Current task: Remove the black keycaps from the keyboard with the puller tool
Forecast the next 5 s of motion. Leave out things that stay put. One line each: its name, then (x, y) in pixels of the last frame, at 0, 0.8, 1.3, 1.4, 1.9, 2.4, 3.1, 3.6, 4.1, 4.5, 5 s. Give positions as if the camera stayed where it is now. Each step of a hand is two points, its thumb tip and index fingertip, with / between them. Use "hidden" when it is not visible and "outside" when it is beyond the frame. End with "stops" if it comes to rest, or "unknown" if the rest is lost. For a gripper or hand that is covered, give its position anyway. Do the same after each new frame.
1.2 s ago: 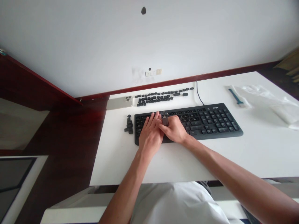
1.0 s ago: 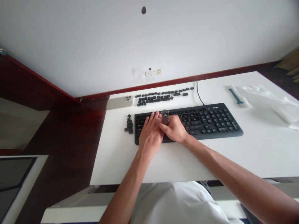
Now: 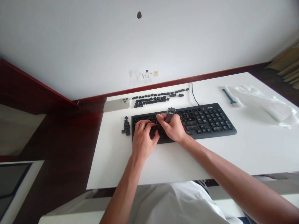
dark gray puller tool with metal tip: (170, 115) (165, 117) (159, 121) (156, 123) (155, 125) (153, 125) (155, 124) (153, 124) (149, 119) (161, 119) (163, 120)
left hand: (154, 131)/(156, 126) (154, 127)/(155, 128) (147, 128)/(153, 123) (146, 129)/(151, 124) (145, 129)/(151, 125) (149, 130)/(152, 128) (148, 130)/(152, 127) (146, 129)/(150, 126) (147, 131)/(152, 127) (156, 129)/(155, 124) (157, 129)/(159, 117)
right hand: (157, 116)/(167, 125) (155, 118)/(164, 127) (162, 123)/(155, 120) (162, 124)/(154, 121) (163, 125)/(156, 123) (163, 126)/(155, 123) (162, 126)/(161, 129) (162, 125)/(158, 129) (155, 125)/(156, 129) (150, 123)/(160, 130) (152, 123)/(163, 131)

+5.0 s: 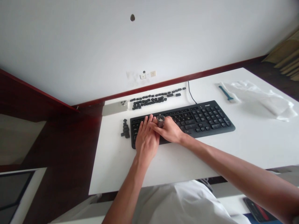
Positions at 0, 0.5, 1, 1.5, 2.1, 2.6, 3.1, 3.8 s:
dark gray puller tool with metal tip: (161, 121) (169, 118) (161, 119) (160, 117) (162, 123) (154, 123) (153, 121) (155, 117)
left hand: (156, 130)/(157, 118) (154, 130)/(156, 118) (154, 131)/(156, 129) (153, 127)/(155, 128) (146, 130)/(153, 129) (146, 131)/(151, 129) (145, 133)/(151, 127) (153, 131)/(154, 130)
right hand: (150, 125)/(162, 131) (154, 119)/(163, 127) (160, 120)/(155, 118) (162, 121)/(154, 116) (162, 123)/(156, 124) (159, 126)/(158, 128) (156, 128)/(160, 132) (143, 125)/(158, 135)

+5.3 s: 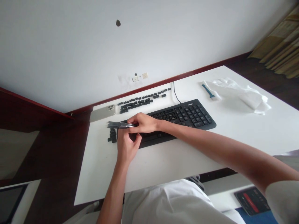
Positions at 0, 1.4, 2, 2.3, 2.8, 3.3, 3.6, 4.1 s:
dark gray puller tool with metal tip: (121, 125) (121, 124) (121, 123) (127, 116) (130, 104) (156, 79) (154, 81) (149, 90)
black keycap: hidden hidden hidden hidden hidden (133, 120) (132, 112) (133, 112)
thin bent metal wire: hidden hidden hidden hidden hidden (136, 88) (135, 88) (137, 95)
left hand: (137, 133)/(134, 123) (130, 119)/(139, 120) (129, 119)/(137, 120) (113, 124)/(120, 117) (134, 135)/(135, 131) (134, 122)/(135, 120) (133, 113)/(135, 112) (135, 113)/(135, 113)
right hand: (128, 132)/(136, 131) (128, 129)/(125, 127) (128, 129)/(126, 126) (130, 121)/(135, 125) (128, 111)/(139, 115) (137, 84)/(144, 94) (136, 86)/(144, 95) (136, 95)/(145, 100)

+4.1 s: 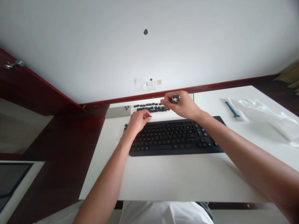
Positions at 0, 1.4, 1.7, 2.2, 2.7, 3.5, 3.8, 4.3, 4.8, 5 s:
dark gray puller tool with metal tip: (175, 99) (170, 104) (169, 105) (172, 101) (174, 100) (171, 116) (169, 119) (168, 120) (169, 121) (170, 123)
black keycap: (149, 116) (143, 113) (144, 112) hidden hidden hidden hidden hidden hidden hidden
left hand: (151, 117)/(151, 117) (144, 115)/(145, 114) (151, 111)/(149, 112) (157, 114)/(156, 117) (162, 117)/(160, 121) (155, 132)/(154, 136) (155, 136)/(156, 139) (154, 139)/(156, 138) (154, 139)/(157, 138) (152, 141)/(157, 139)
right hand: (161, 101)/(169, 108) (159, 106)/(168, 112) (158, 109)/(170, 113) (160, 96)/(160, 110) (166, 89)/(162, 109) (161, 130)/(158, 131) (160, 133)/(157, 133) (159, 134)/(156, 134) (160, 137)/(156, 136) (161, 138)/(156, 137)

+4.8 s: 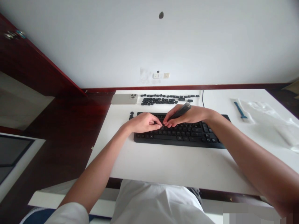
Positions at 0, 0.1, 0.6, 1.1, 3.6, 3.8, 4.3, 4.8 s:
dark gray puller tool with metal tip: (180, 112) (180, 114) (179, 117) (174, 132) hidden (171, 157) (209, 128) (201, 129)
left hand: (160, 128)/(163, 128) (159, 130)/(162, 128) (158, 122)/(158, 126) (156, 120)/(161, 121) (175, 125)/(183, 129) (173, 121)/(181, 124) (167, 118)/(171, 117) (170, 125)/(171, 124)
right hand: (169, 126)/(164, 125) (170, 127)/(163, 126) (169, 128)/(163, 127) (164, 133)/(166, 135) unknown

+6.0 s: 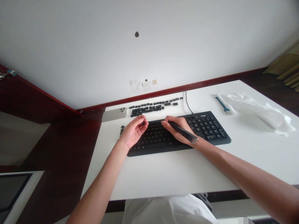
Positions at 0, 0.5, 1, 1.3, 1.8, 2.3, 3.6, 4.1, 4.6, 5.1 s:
dark gray puller tool with metal tip: (183, 132) (182, 133) (181, 133) (182, 134) (180, 134) (180, 135) (183, 128) (183, 128) (180, 122) (179, 123)
black keycap: (143, 123) (143, 124) (144, 123) (144, 121) (142, 117) (141, 116) hidden hidden hidden hidden
left hand: (144, 119)/(144, 117) (146, 128)/(150, 117) (147, 124)/(148, 113) (145, 124)/(146, 111) (144, 119)/(145, 115) (147, 118)/(146, 117) (151, 122)/(150, 126) (161, 133)/(158, 128) (155, 126)/(156, 129) (155, 125)/(154, 128)
right hand: (163, 122)/(168, 128) (162, 124)/(167, 129) (162, 124)/(167, 130) (162, 125)/(166, 129) (162, 125)/(166, 130) (162, 126)/(165, 130) (163, 120)/(167, 125) (161, 120)/(161, 126) (170, 115)/(160, 120) (164, 120)/(162, 124)

